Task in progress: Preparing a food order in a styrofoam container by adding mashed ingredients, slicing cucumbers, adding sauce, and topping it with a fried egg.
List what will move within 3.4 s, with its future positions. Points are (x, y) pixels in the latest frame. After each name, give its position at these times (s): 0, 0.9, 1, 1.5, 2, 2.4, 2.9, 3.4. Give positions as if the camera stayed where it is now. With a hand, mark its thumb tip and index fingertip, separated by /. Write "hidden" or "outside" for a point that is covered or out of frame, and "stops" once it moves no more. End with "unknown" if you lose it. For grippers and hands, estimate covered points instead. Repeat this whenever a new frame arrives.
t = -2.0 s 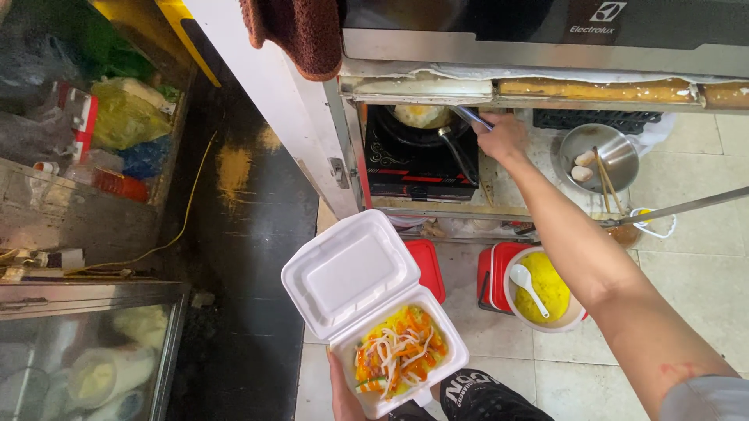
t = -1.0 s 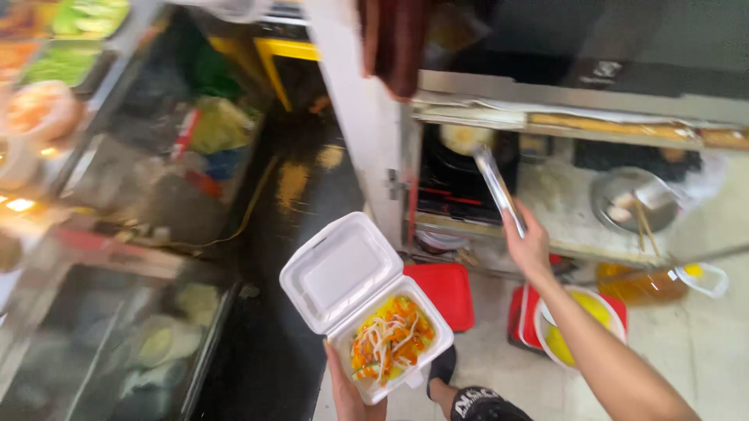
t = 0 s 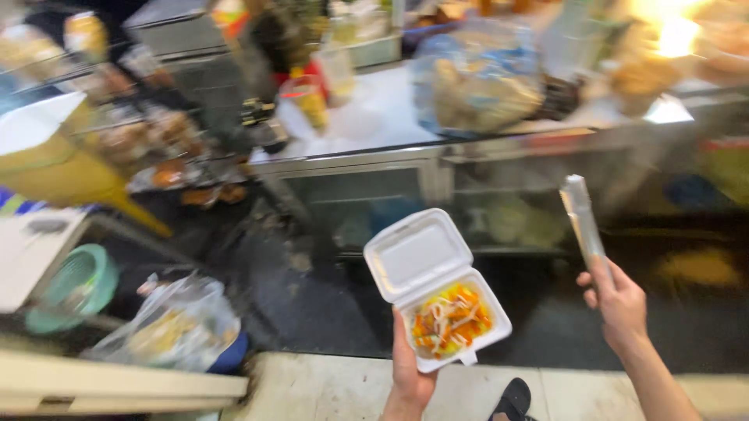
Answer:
white styrofoam food container: (437, 290) (392, 224) (391, 213) (373, 166) (396, 176) (475, 187) outside outside
metal tongs: (585, 232) (455, 131) (454, 125) (483, 99) (530, 151) (637, 203) outside outside
left hand: (394, 315)/(421, 297) (367, 262)/(385, 235) (367, 251)/(385, 225) (342, 193)/(366, 177) (357, 188)/(388, 184) (429, 184)/(463, 192) (681, 282)/(726, 309) outside
right hand: (594, 263)/(585, 254) (472, 146)/(465, 151) (472, 138)/(464, 142) (497, 121)/(493, 127) (535, 175)/(531, 177) (639, 240)/(625, 235) outside outside

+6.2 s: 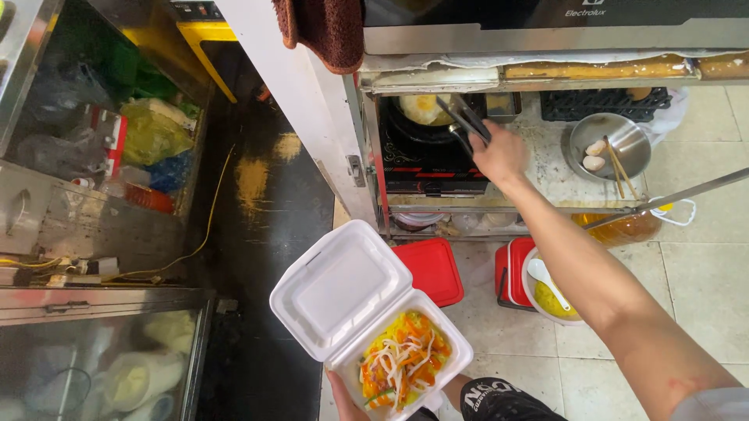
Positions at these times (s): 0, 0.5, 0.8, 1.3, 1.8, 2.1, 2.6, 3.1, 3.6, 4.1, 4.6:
white styrofoam food container: hidden hidden hidden (379, 332) (377, 331) (377, 329) (368, 346) (316, 374) (287, 395) (295, 394) (316, 376)
metal tongs: (466, 122) (471, 124) (477, 128) (472, 138) (481, 165) (473, 184) (468, 197) (449, 227) (426, 259) (425, 262) (457, 248)
right hand: (472, 137)/(483, 122) (478, 139)/(487, 123) (479, 139)/(490, 124) (479, 161)/(490, 146) (494, 194)/(483, 190) (484, 209)/(474, 202) (483, 223)/(471, 222) (469, 253)/(456, 251) (447, 289)/(435, 278) (449, 294)/(437, 281) (481, 285)/(467, 274)

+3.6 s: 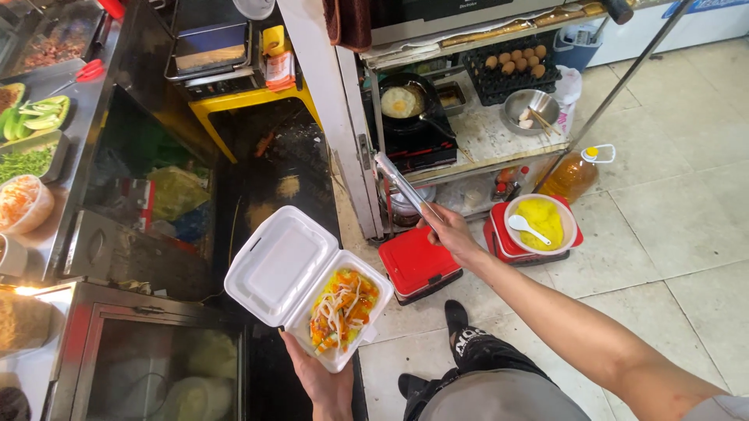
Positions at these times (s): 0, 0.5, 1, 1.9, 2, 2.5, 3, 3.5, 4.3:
white styrofoam food container: (311, 289) (317, 290) (332, 276) (326, 279) (326, 280) (316, 293) (280, 317) (297, 283) (293, 283)
metal tongs: (407, 192) (407, 193) (429, 182) (410, 170) (406, 170) (364, 202) (325, 244) hidden hidden
left hand: (282, 333)/(301, 300) (287, 335)/(307, 302) (298, 315)/(319, 286) (297, 311)/(319, 281) (296, 315)/(317, 285) (286, 338)/(308, 305) (251, 371)/(278, 326) (261, 340)/(289, 297) (261, 331)/(290, 294)
right hand: (425, 208)/(416, 210) (426, 211)/(418, 211) (450, 204)/(440, 204) (427, 190)/(420, 190) (423, 190)/(418, 195) (392, 225)/(386, 224) (352, 275)/(347, 257) (353, 304)/(347, 283) (360, 290)/(354, 282)

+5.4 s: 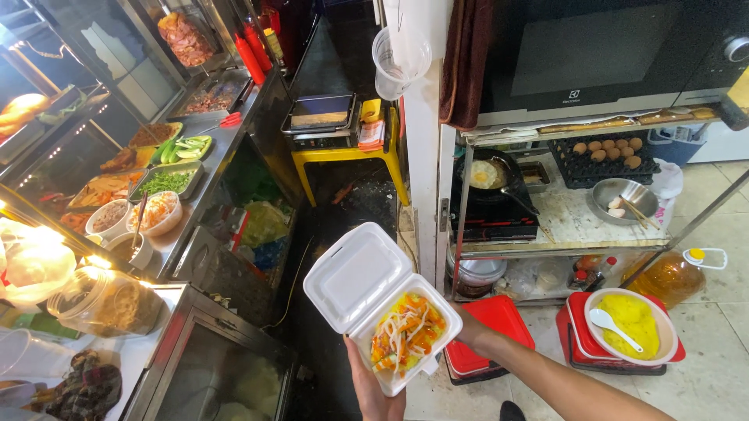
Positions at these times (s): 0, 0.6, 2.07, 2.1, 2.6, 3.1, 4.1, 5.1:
white styrofoam food container: (382, 306) (409, 308) hidden hidden hidden hidden (482, 275) (498, 247)
metal tongs: hidden hidden hidden hidden hidden hidden (494, 188) (517, 181)
left hand: (346, 341)/(373, 314) (371, 338)/(397, 315) unknown
right hand: (431, 314)/(427, 315) (447, 330)/(436, 326) (490, 257)/(496, 250) (489, 256)/(496, 249) (483, 249)/(492, 247) (470, 296)/(460, 302) (500, 197)/(509, 192) (514, 182)/(517, 175)

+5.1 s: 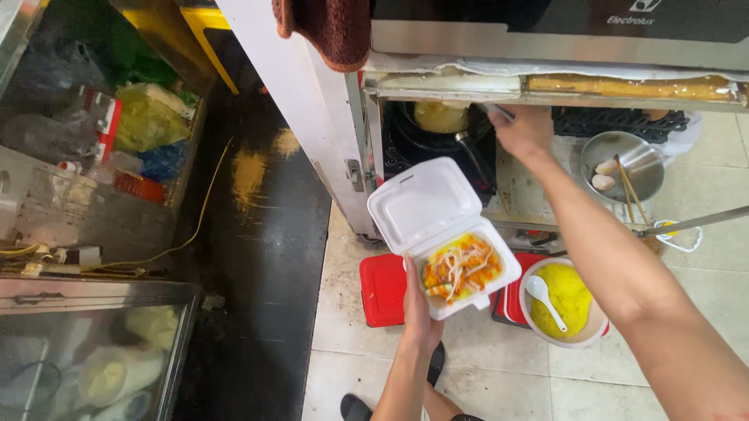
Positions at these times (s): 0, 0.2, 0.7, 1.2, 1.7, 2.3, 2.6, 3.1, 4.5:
white styrofoam food container: (444, 237) (451, 234) (463, 219) (463, 201) (485, 203) (256, 380) outside outside outside
metal tongs: (496, 112) (499, 116) (495, 117) (513, 133) (594, 286) outside outside outside outside
fried egg: (442, 113) (457, 112) (459, 115) (474, 123) (542, 221) (294, 404) outside outside outside
left hand: (407, 262)/(433, 248) (416, 256)/(444, 242) (439, 244)/(462, 227) (444, 226)/(468, 204) (470, 249)/(496, 207) outside/(270, 372) outside/(66, 420) outside outside
right hand: (492, 114)/(498, 102) (501, 115)/(504, 108) (500, 120)/(504, 119) (527, 147)/(528, 142) (607, 330)/(598, 306) outside outside outside outside

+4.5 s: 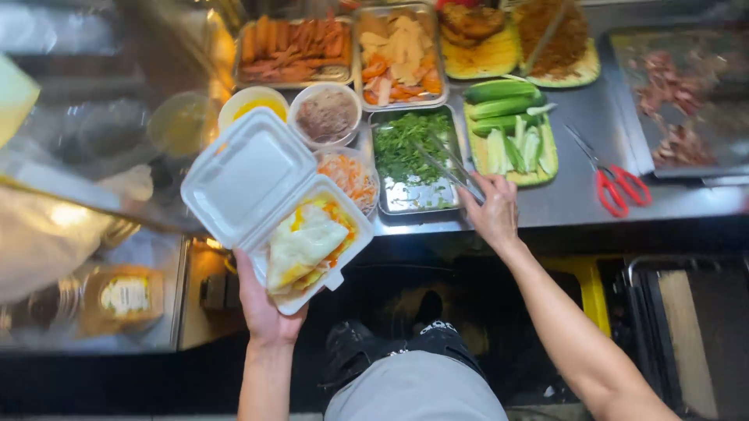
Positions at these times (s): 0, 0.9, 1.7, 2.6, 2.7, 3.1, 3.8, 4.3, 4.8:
white styrofoam food container: (279, 212) (201, 309) (206, 290) (214, 226) (211, 228) (217, 212) (235, 283) (122, 394) outside
fried egg: (304, 244) (244, 324) (254, 298) (272, 231) (267, 234) (266, 225) (283, 291) (181, 391) outside
metal ladle with brown handle: hidden (243, 204) (244, 156) (367, 119) (384, 101) (417, 137) (298, 154) (229, 224) (149, 315)
left hand: (239, 248)/(273, 216) (176, 373)/(201, 320) (191, 349)/(216, 298) (198, 289)/(232, 233) (191, 294)/(223, 237) (204, 267)/(233, 214) (215, 349)/(238, 292) outside/(132, 406) outside
right hand: (462, 191)/(475, 173) (269, 191)/(271, 182) (299, 126)/(298, 125) (523, 112)/(499, 117) (547, 105)/(523, 103) (596, 144)/(571, 138) (366, 144)/(360, 137) (267, 201)/(266, 194) (34, 347)/(25, 333)

